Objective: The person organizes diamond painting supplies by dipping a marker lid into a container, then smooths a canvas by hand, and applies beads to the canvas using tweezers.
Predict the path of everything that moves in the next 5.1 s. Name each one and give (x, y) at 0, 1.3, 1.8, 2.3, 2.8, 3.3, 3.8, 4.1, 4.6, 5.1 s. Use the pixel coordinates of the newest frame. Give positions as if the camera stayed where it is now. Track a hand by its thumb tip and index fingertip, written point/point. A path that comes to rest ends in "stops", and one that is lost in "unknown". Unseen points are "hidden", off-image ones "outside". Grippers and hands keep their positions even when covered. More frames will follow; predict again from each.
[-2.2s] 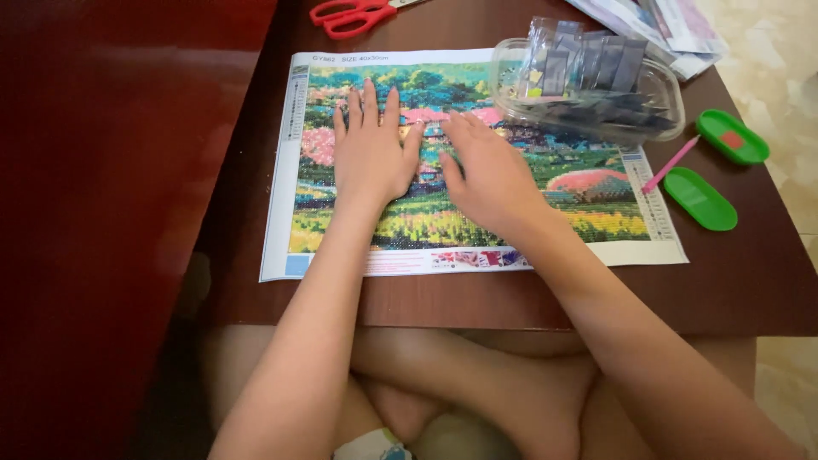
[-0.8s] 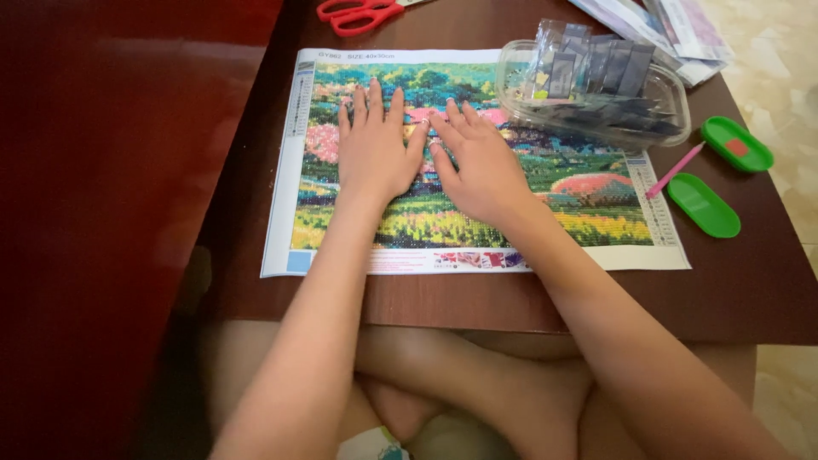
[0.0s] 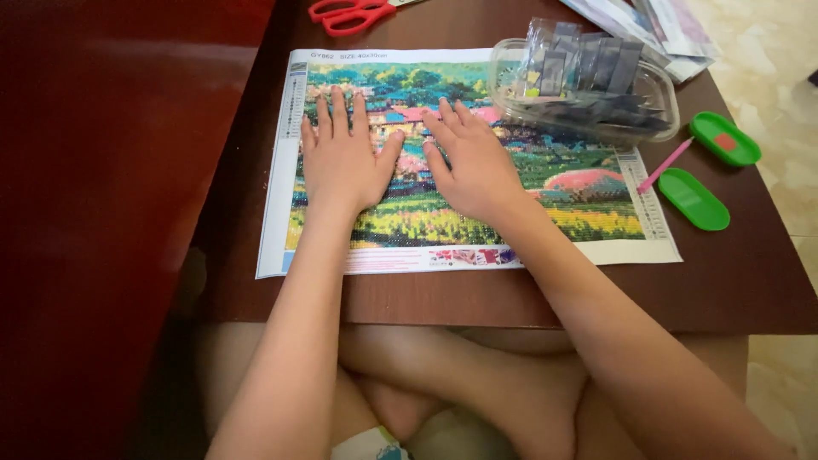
left hand: (401, 130)/(356, 92) (426, 149)/(395, 122) (420, 161)/(400, 132) (424, 97)/(416, 64) (417, 171)/(385, 140) (420, 177)/(380, 145) (457, 226)/(418, 180) (480, 235)/(459, 193) (389, 162)/(324, 136) (282, 149)/(273, 147)
right hand: (426, 146)/(424, 112) (429, 149)/(424, 118) (427, 150)/(424, 117) (432, 143)/(429, 110) (428, 147)/(425, 117) (428, 146)/(425, 116) (470, 195)/(483, 153) (481, 214)/(497, 163) (474, 213)/(497, 161) (473, 212)/(496, 160)

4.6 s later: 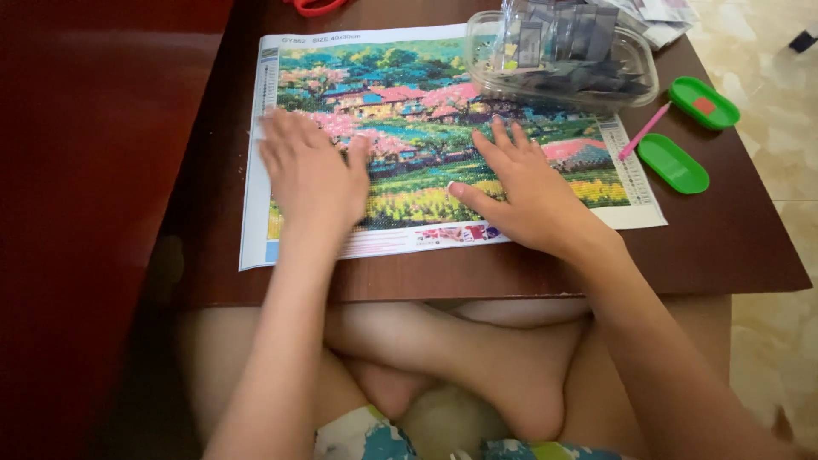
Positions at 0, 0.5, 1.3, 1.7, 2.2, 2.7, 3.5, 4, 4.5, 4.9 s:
left hand: (365, 142)/(297, 119) (257, 135)/(247, 133) (254, 134)/(251, 130) (264, 130)/(256, 126) (269, 133)/(258, 129) (246, 121)/(232, 111) (241, 157)/(248, 154) (279, 148)/(211, 111) (280, 130)/(223, 121) (297, 137)/(244, 119)

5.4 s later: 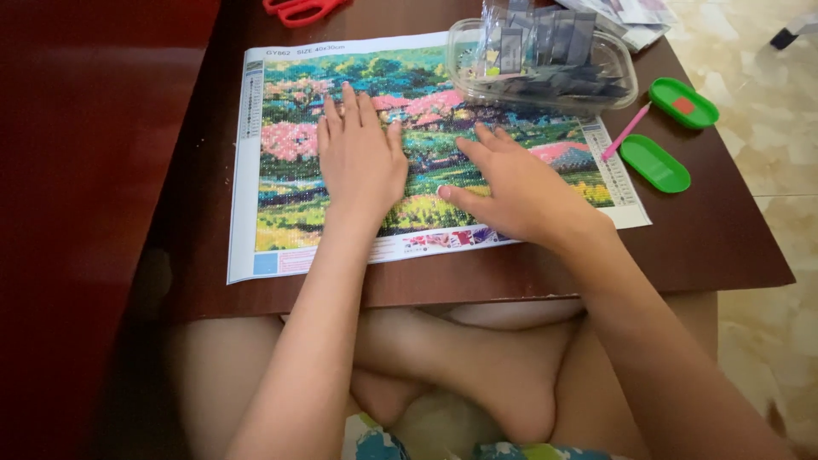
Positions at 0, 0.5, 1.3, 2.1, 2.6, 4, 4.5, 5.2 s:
clear plastic container of bead packets: (542, 65) (542, 65) (542, 65) (542, 65) (542, 65) (542, 65) (548, 59) (485, 23)
left hand: (394, 120)/(366, 98) (393, 127)/(362, 103) (345, 146)/(309, 123) (346, 146)/(311, 122) (348, 150)/(312, 122) (450, 133)/(413, 107) (450, 138)/(411, 103) (447, 137)/(408, 99)
right hand: (440, 189)/(457, 141) (414, 157)/(414, 119) (411, 161)/(413, 124) (423, 170)/(429, 130) (456, 160)/(467, 118) (486, 174)/(509, 136) (620, 94)/(640, 66) (560, 47)/(571, 58)

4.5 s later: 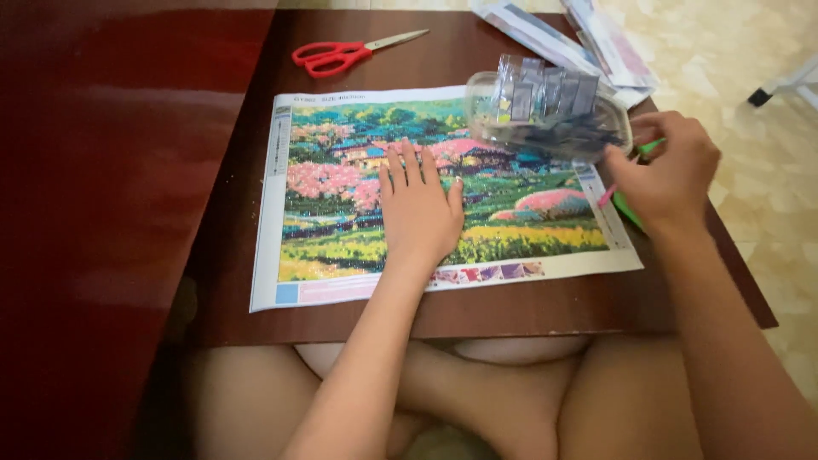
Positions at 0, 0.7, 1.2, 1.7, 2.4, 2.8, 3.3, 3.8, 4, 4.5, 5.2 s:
clear plastic container of bead packets: (548, 116) (494, 83) (460, 42) stops
right hand: (613, 148)/(630, 126) (559, 104)/(568, 114) (486, 173)/(489, 126) (464, 188)/(477, 156) (482, 182)/(477, 152) (468, 185)/(476, 153) (463, 188)/(477, 154) (464, 185)/(477, 154) (481, 176)/(478, 150) (483, 177)/(477, 152) (617, 172)/(639, 168)

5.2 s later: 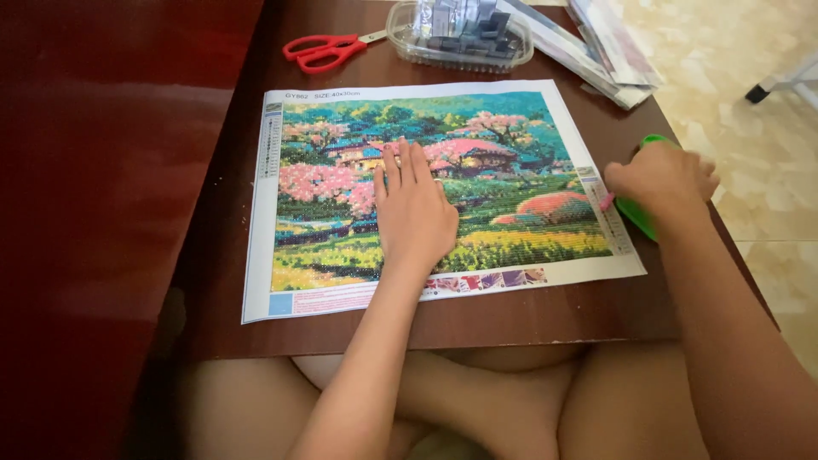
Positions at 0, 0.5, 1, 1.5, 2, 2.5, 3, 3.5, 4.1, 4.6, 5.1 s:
pink applicator pen: (611, 195) (600, 132) (606, 121) (529, 106) (493, 160) (489, 169) (482, 173) (482, 169) (485, 167) (482, 172) (477, 171)
right hand: (621, 174)/(642, 170) (606, 153)/(615, 165) (587, 132)/(631, 126) (535, 142)/(515, 125) (483, 144)/(484, 155) (479, 168)/(483, 176) (472, 171)/(480, 182) (470, 172)/(477, 178) (471, 168)/(478, 176) (469, 172)/(477, 180) (464, 172)/(471, 179)

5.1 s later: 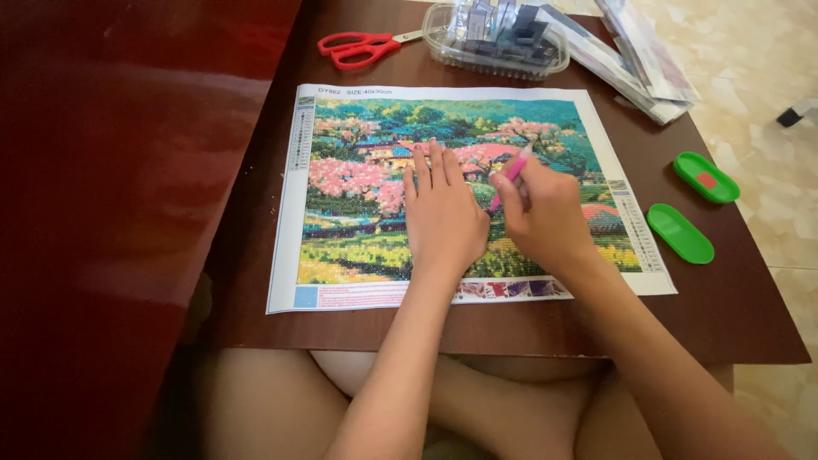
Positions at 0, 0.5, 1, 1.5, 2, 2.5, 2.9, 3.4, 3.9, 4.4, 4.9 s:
pink applicator pen: (511, 176) (542, 155) (586, 156) (577, 160) stops
left hand: (466, 192)/(448, 154) (467, 194)/(449, 154) (498, 192)/(451, 153) (502, 202)/(454, 152) (510, 223)/(453, 147) (506, 223)/(453, 148) (523, 244)/(470, 162) (491, 183)/(479, 154) (490, 110)/(473, 98) (475, 27)/outside (486, 31)/(483, 19)
right hand: (495, 177)/(500, 184) (524, 155)/(522, 154) (544, 170)/(568, 135) (549, 175)/(566, 145) (548, 175)/(566, 149) (549, 172)/(566, 148) (548, 173)/(565, 150) (549, 172)/(566, 152) (550, 174)/(571, 151) (549, 168)/(563, 147) (548, 170)/(562, 147)

